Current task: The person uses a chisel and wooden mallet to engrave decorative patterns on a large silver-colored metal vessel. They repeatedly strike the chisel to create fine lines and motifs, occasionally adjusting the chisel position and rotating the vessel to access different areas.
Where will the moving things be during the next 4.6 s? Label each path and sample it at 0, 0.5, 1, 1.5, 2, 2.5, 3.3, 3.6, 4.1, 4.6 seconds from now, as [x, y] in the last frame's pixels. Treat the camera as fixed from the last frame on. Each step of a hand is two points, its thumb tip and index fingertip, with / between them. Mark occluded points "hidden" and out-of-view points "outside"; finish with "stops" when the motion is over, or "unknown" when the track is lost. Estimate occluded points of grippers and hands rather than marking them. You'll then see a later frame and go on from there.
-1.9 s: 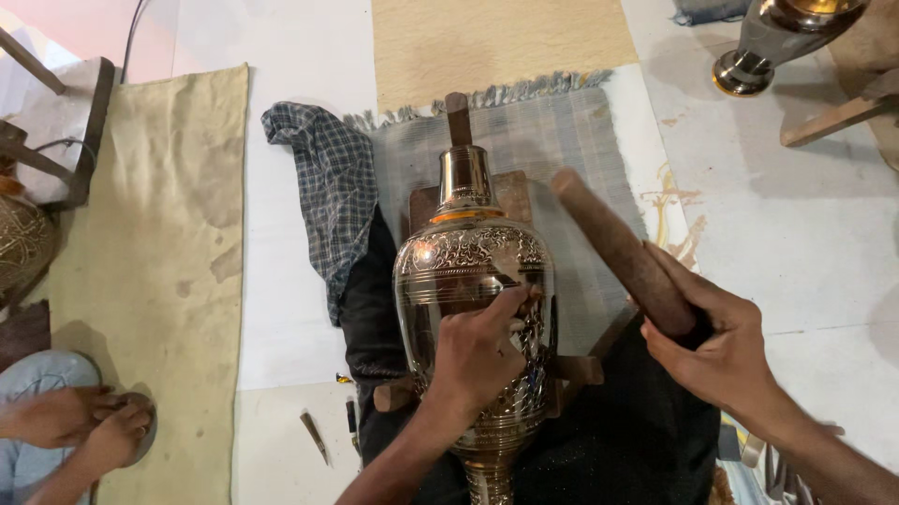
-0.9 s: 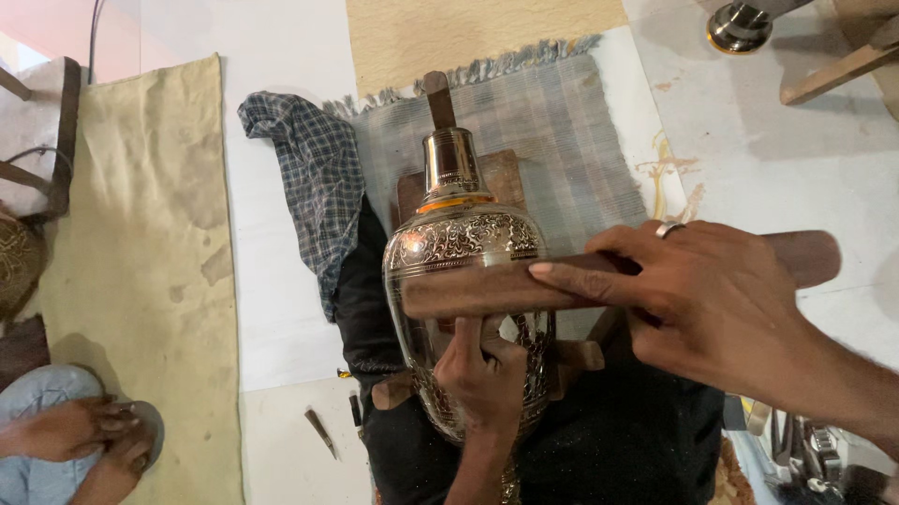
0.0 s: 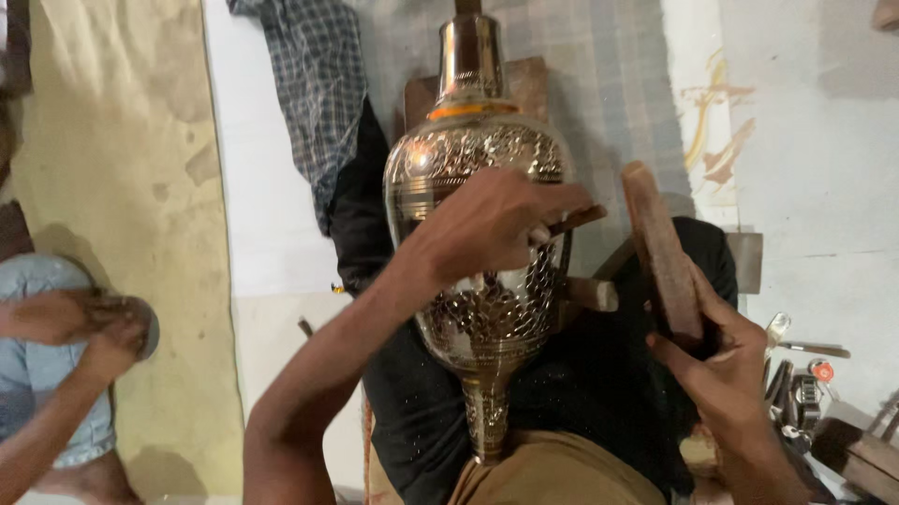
long flat wooden mallet: [669, 274] [697, 313] [698, 193] [615, 211] [586, 210] [646, 201] [655, 226] [624, 258] [679, 330] [658, 223]
small engraving chisel: [565, 224] [569, 248] [539, 222] hidden hidden hidden hidden [538, 216] [549, 248] [534, 215]
left hand: [536, 220]/[595, 197] [544, 225]/[589, 229] [506, 246]/[547, 205] [490, 266]/[494, 209] [475, 250]/[477, 221] [476, 239]/[466, 213] [487, 229]/[526, 202] [495, 225]/[549, 204] [526, 231]/[583, 236] [487, 230]/[529, 209]
right hand: [652, 346]/[683, 269] [637, 358]/[672, 311] [693, 286]/[693, 200] [643, 256]/[578, 168] [627, 271]/[559, 165] [639, 242]/[522, 177] [667, 261]/[647, 167] [631, 322]/[643, 242] [635, 355]/[665, 322] [678, 300]/[678, 216]

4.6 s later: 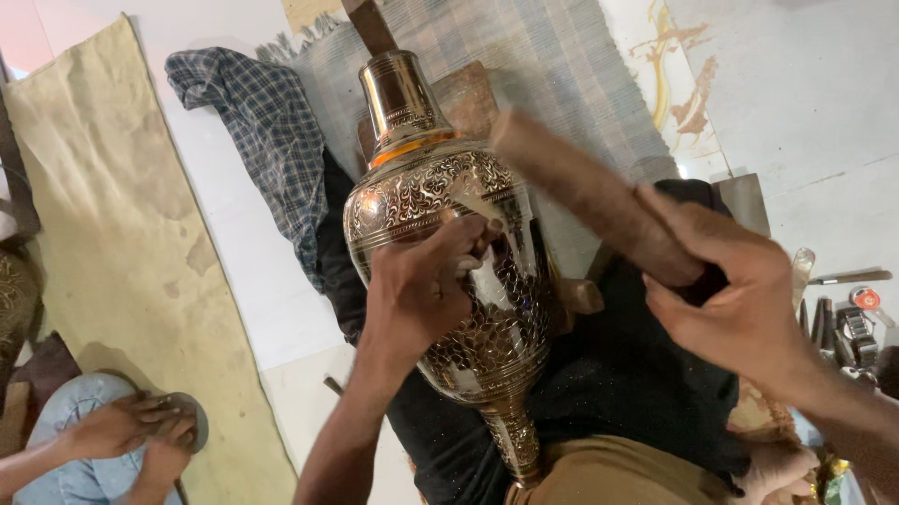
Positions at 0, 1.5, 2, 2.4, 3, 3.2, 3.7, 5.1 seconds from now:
long flat wooden mallet: [614, 213] [460, 245] [588, 191] [651, 247] [650, 300] [684, 304] [612, 245] [557, 232]
small engraving chisel: [482, 238] hidden hidden [441, 243] [496, 257] [507, 266] [493, 247] hidden
left hand: [439, 264]/[472, 235] [428, 308]/[395, 271] [427, 283]/[415, 243] [451, 255]/[437, 226] [449, 253]/[515, 235] [457, 261]/[526, 248] [450, 267]/[494, 242] [415, 307]/[397, 289]
right hand: [656, 289]/[630, 205] [541, 262]/[365, 237] [627, 231]/[489, 191] [643, 326]/[663, 244] [652, 371]/[668, 290] [646, 359]/[685, 292] [644, 312]/[630, 232] [574, 284]/[427, 233]

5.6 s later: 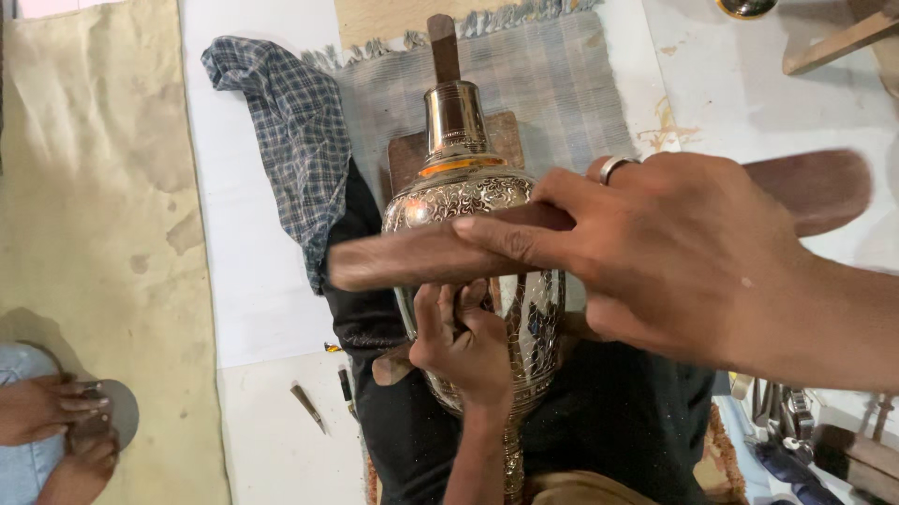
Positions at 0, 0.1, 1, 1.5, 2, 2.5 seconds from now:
long flat wooden mallet: [601, 229] [588, 226] [698, 335] [671, 265] [534, 191] [615, 211]
small engraving chisel: hidden hidden [529, 264] [533, 255] [467, 256] hidden
left hand: [457, 293]/[426, 261] [459, 289]/[436, 256] [507, 266]/[553, 245] [493, 265]/[542, 247] [455, 278]/[461, 237] [463, 274]/[461, 254]
right hand: [597, 286]/[468, 219] [612, 278]/[476, 216] [642, 386]/[686, 332] [658, 342]/[671, 262] [624, 260]/[564, 170] [612, 242]/[472, 189]

